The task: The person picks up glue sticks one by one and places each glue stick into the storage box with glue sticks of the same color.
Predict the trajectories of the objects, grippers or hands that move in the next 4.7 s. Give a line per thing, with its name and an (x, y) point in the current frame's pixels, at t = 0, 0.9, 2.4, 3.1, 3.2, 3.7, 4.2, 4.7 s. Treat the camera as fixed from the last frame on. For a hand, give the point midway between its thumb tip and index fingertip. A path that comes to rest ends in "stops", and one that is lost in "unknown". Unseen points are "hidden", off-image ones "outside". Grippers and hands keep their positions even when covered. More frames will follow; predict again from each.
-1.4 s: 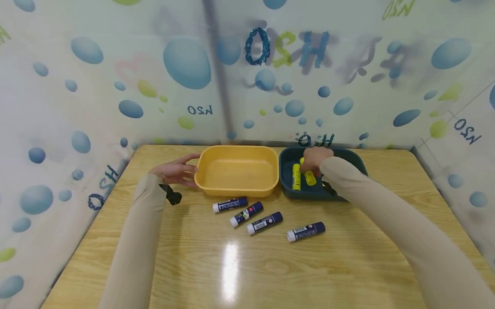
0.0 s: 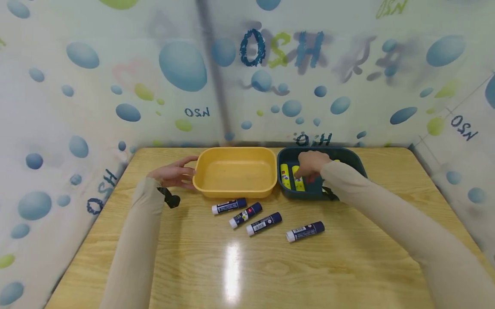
dark blue glue stick: (306, 231) (306, 231) (301, 237) (292, 233) (289, 230) (285, 218) (275, 203) (266, 186)
right hand: (296, 178) (299, 195) (296, 239) (288, 233) (286, 230) (281, 216) (269, 201) (263, 185)

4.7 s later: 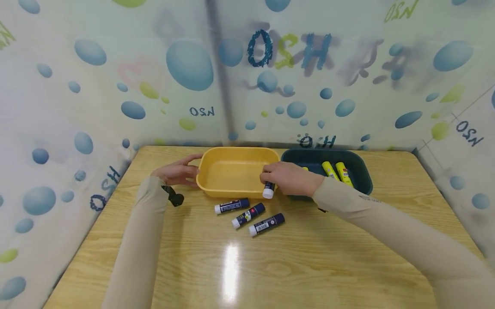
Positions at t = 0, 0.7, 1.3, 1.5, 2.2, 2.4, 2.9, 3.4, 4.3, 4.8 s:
dark blue glue stick: (270, 186) (256, 177) hidden hidden hidden hidden hidden (270, 178) stops
left hand: (198, 164) (197, 164) (198, 164) (198, 164) (198, 164) (198, 164) (198, 164) (196, 167) (189, 170) (185, 182)
right hand: (267, 186) (253, 178) (252, 187) (252, 187) (258, 188) (252, 191) (257, 194) (280, 196) (338, 180) (359, 169)

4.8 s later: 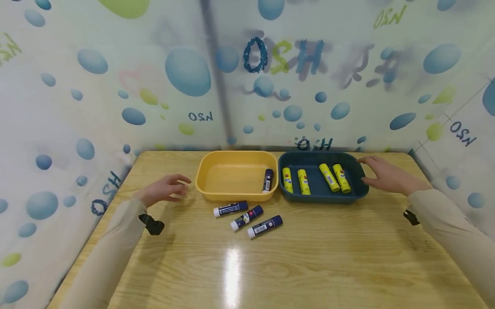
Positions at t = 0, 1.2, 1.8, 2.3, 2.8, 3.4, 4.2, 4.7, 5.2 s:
dark blue glue stick: (230, 209) (230, 209) (231, 209) (231, 208) (233, 207) (234, 208) (233, 210) (233, 201) (238, 177)
left hand: (184, 186) (208, 209) (215, 211) (216, 209) (221, 211) (228, 212) (224, 215) (225, 207) (231, 184)

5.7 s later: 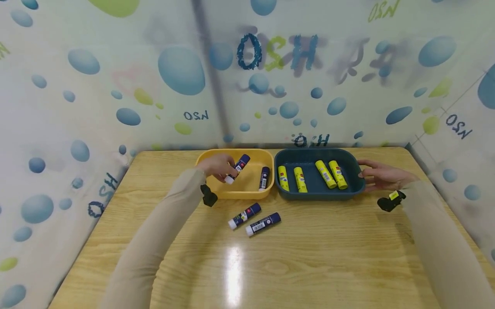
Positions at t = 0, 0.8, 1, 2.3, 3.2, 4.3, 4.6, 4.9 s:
dark blue glue stick: (237, 169) (242, 171) (242, 171) (258, 177) stops
left hand: (232, 173) (239, 176) (239, 176) (254, 182) (244, 168) (245, 201) (243, 215) (243, 218)

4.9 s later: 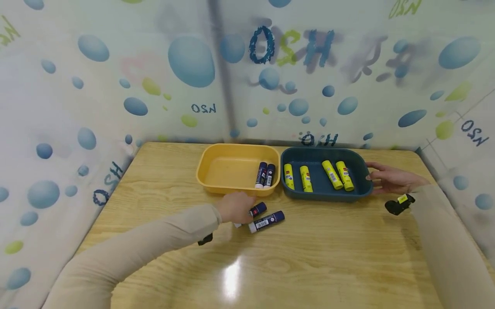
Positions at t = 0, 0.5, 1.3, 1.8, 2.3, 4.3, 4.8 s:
dark blue glue stick: (252, 214) (254, 212) (253, 212) (248, 203) (239, 185) hidden (224, 163)
left hand: (247, 215) (249, 215) (251, 213) (246, 206) (238, 187) unknown

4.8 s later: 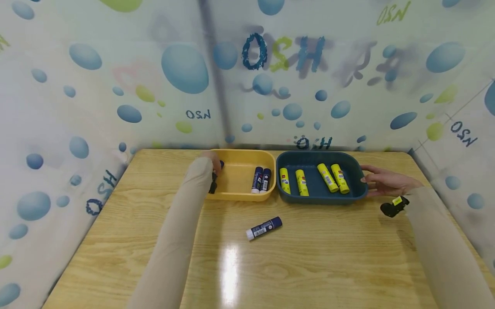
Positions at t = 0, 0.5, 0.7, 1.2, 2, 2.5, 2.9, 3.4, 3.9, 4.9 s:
left hand: (213, 172) (213, 171) (214, 168) (216, 166) (234, 179) (251, 194) (261, 210) (267, 227) (270, 228) (264, 226)

